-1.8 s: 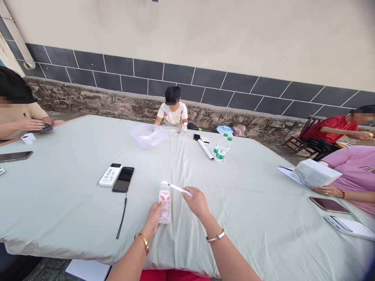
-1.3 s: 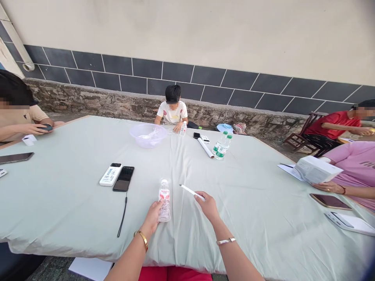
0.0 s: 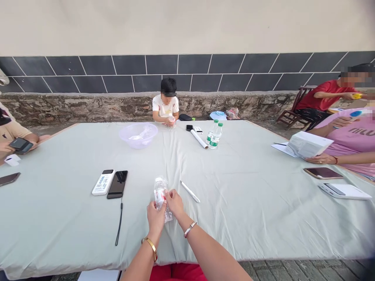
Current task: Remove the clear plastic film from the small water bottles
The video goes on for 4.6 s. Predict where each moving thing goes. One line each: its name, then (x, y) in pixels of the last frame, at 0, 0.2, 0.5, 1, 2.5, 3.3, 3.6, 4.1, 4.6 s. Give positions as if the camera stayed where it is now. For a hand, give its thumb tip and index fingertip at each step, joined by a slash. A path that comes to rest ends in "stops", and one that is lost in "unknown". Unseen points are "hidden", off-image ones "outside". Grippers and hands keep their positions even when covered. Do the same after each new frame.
small water bottle with red and white label: (162, 200) (162, 201) (162, 203) (157, 199) (158, 196) (141, 202) (139, 199) (141, 198) (156, 194)
clear plastic film: (163, 201) (165, 202) (165, 204) (164, 203) (162, 209) (154, 208) (157, 208) (159, 206) (162, 210)
left hand: (164, 200)/(159, 203) (164, 200)/(160, 204) (160, 202)/(158, 206) (165, 200)/(160, 191) (158, 199)/(160, 188) (138, 200)/(139, 191) (145, 205)/(138, 190) (143, 201)/(133, 189) (159, 205)/(148, 187)
right hand: (168, 191)/(170, 197) (172, 192)/(173, 199) (174, 192)/(174, 199) (174, 194)/(173, 200) (172, 224)/(172, 226) (168, 212)/(169, 198) (173, 211)/(174, 198) (172, 207)/(173, 196) (153, 201)/(155, 198)

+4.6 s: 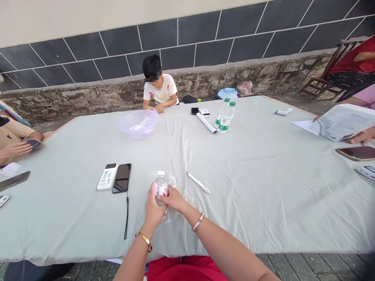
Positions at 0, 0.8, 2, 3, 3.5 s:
small water bottle with red and white label: (161, 190) (163, 200) (181, 166) stops
clear plastic film: (168, 205) (167, 201) (163, 204) (159, 203) (164, 185)
left hand: (165, 199)/(153, 181) (157, 208)/(159, 188) (155, 205)/(163, 197) (146, 182)/(142, 183) (162, 180)/(159, 179)
right hand: (158, 196)/(160, 191) (163, 206)/(162, 192) (170, 193)/(170, 178) (169, 206)/(169, 210) (171, 187)/(170, 183)

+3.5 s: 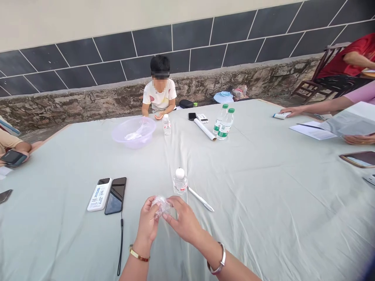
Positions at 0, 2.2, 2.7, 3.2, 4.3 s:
small water bottle with red and white label: (166, 125) (166, 125) (163, 123) (148, 146) outside
white utility knife: (201, 200) (201, 200) (201, 200) (201, 200) (193, 195)
clear plastic film: (166, 126) (166, 126) (167, 124) (163, 155) (163, 235)
left hand: (158, 200)/(156, 198) (163, 161)/(164, 165) unknown
right hand: (169, 209)/(168, 202) (176, 153)/(174, 151) (165, 131)/(173, 127) (166, 160)/(169, 156) (195, 198)/(192, 199)

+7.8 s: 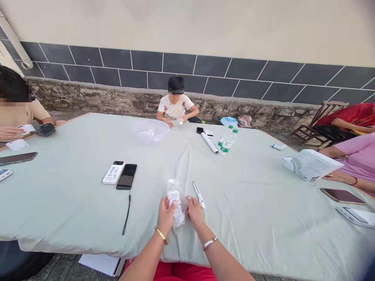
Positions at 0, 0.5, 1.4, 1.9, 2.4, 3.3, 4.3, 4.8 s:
small water bottle with red and white label: (175, 203) (172, 202) (169, 206) (174, 213) (170, 211) (167, 199) (160, 206) (170, 207)
clear plastic film: (179, 205) (175, 207) (175, 208) (183, 218) (183, 217) (182, 212) (177, 210) (181, 210)
left hand: (175, 200)/(171, 197) (173, 200)/(166, 197) (165, 200)/(171, 202) (175, 207)/(175, 208) (168, 203)/(170, 207) (171, 200)/(167, 200) (156, 198)/(162, 199) (163, 198)/(169, 202)
right hand: (189, 194)/(185, 201) (185, 204)/(186, 212) (188, 206)/(187, 210) (188, 199)/(187, 206) (194, 196)/(190, 202) (194, 197)/(191, 202) (197, 195)/(196, 191) (164, 215)/(167, 205)

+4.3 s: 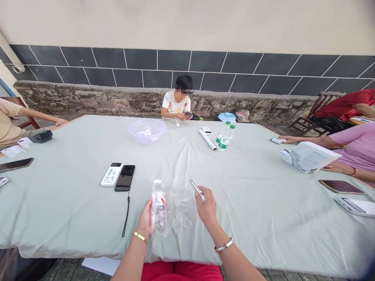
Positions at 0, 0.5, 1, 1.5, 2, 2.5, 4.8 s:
small water bottle with red and white label: (158, 206) (168, 206) (171, 207) (174, 207) (196, 186) (191, 176) (191, 176)
clear plastic film: (176, 209) (180, 208) (181, 204) (163, 210) (156, 200) (159, 210) (160, 211)
left hand: (154, 198)/(160, 198) (161, 198)/(167, 201) (164, 200)/(161, 208) (153, 196)/(150, 204) (136, 196)/(134, 201) (148, 212)/(145, 200) (164, 210)/(160, 213)
right hand: (195, 193)/(194, 189) (162, 215)/(166, 204) (165, 212)/(173, 202) (170, 209)/(172, 204) (187, 192)/(190, 186) (188, 182)/(196, 173) unknown

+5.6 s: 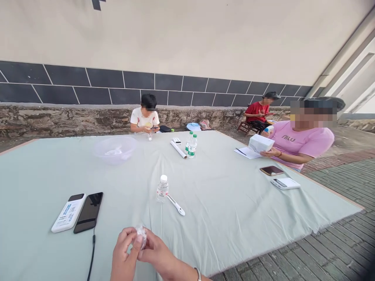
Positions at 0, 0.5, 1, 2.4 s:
clear plastic film: (140, 237) (146, 229) (142, 228) hidden
left hand: (140, 236)/(142, 238) (140, 236)/(134, 222) (139, 230)/(138, 220) (138, 208)/(138, 208)
right hand: (136, 258)/(132, 239) (147, 227)/(144, 226) (141, 229)/(140, 223) (158, 236)/(156, 239)

